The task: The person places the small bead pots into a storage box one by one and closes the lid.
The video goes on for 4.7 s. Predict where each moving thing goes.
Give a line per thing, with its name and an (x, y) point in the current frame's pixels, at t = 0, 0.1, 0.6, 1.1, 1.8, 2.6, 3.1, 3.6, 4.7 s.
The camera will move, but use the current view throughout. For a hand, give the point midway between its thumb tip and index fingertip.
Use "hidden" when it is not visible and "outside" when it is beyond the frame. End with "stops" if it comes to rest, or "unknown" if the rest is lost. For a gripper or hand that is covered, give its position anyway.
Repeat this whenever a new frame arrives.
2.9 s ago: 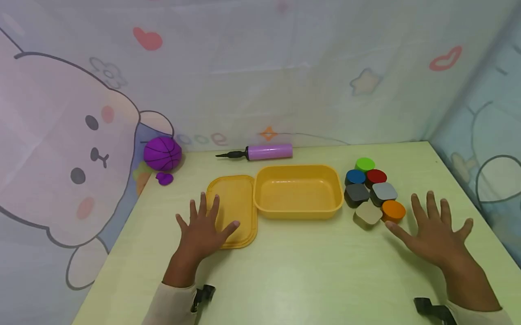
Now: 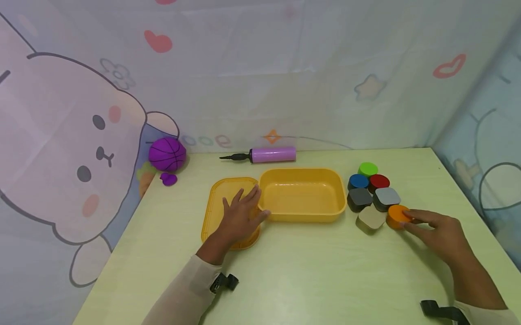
orange round bead pot: (398, 216) (400, 216) (402, 210) (390, 199) (351, 188) (317, 180) (297, 180) (282, 182) (272, 188)
right hand: (392, 215) (394, 215) (398, 209) (385, 200) (349, 190) (314, 180) (295, 180) (281, 180) (273, 187)

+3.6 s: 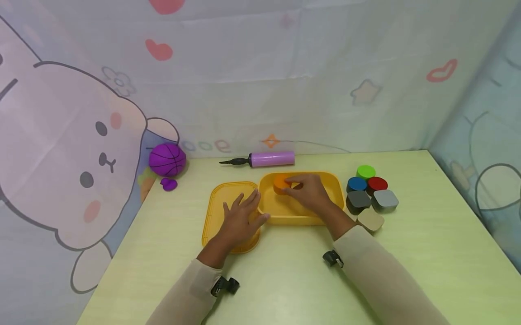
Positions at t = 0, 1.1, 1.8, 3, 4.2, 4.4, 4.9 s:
orange round bead pot: (282, 185) (272, 191) stops
right hand: (280, 183) (273, 190) (278, 186) (319, 194) (364, 208) (366, 209) (367, 214)

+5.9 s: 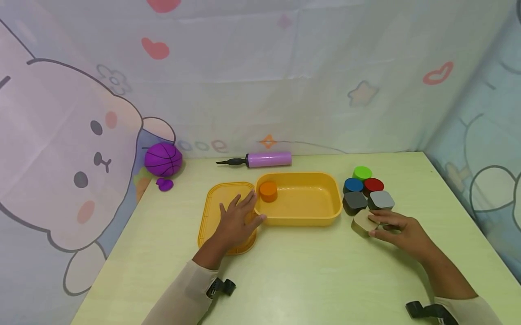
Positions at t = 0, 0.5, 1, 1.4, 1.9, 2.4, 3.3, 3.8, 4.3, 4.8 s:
beige square bead pot: (365, 223) (364, 223) (366, 223) (367, 221) (366, 210) (364, 202) (323, 193) (301, 196) (289, 200) (282, 203)
right hand: (362, 220) (361, 222) (362, 221) (365, 218) (367, 212) (366, 205) (324, 195) (301, 196) (290, 198) (283, 205)

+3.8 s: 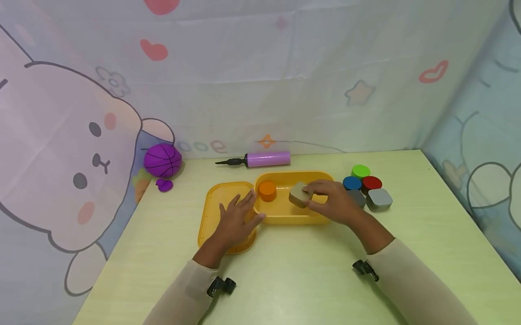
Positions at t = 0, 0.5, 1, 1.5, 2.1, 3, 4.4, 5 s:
beige square bead pot: (300, 195) (288, 199) (282, 202) (278, 204) (273, 205) (266, 204) stops
right hand: (300, 195) (289, 197) (282, 204) (278, 204) (274, 204) (274, 199) (319, 191) (339, 184)

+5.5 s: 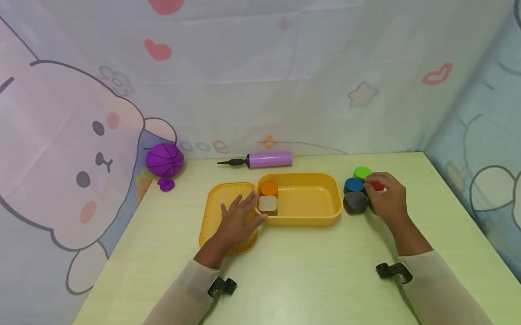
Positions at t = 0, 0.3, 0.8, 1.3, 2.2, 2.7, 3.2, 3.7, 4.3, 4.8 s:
red round bead pot: (377, 186) (377, 186) (374, 185) (372, 184) (376, 181) (372, 172) (349, 172) (321, 174) (300, 182) (291, 190)
right hand: (357, 180) (364, 182) (365, 183) (365, 183) (368, 179) (364, 171) (342, 173) (317, 175) (296, 181) (288, 188)

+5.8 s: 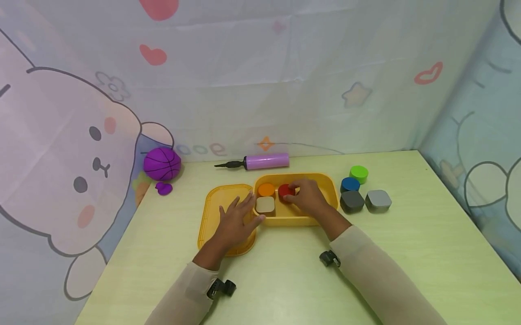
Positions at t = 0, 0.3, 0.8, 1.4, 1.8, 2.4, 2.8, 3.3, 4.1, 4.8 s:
right hand: (283, 191) (283, 191) (283, 192) (293, 181) (308, 176) (325, 175) (331, 175) (339, 178) (341, 182) (343, 181)

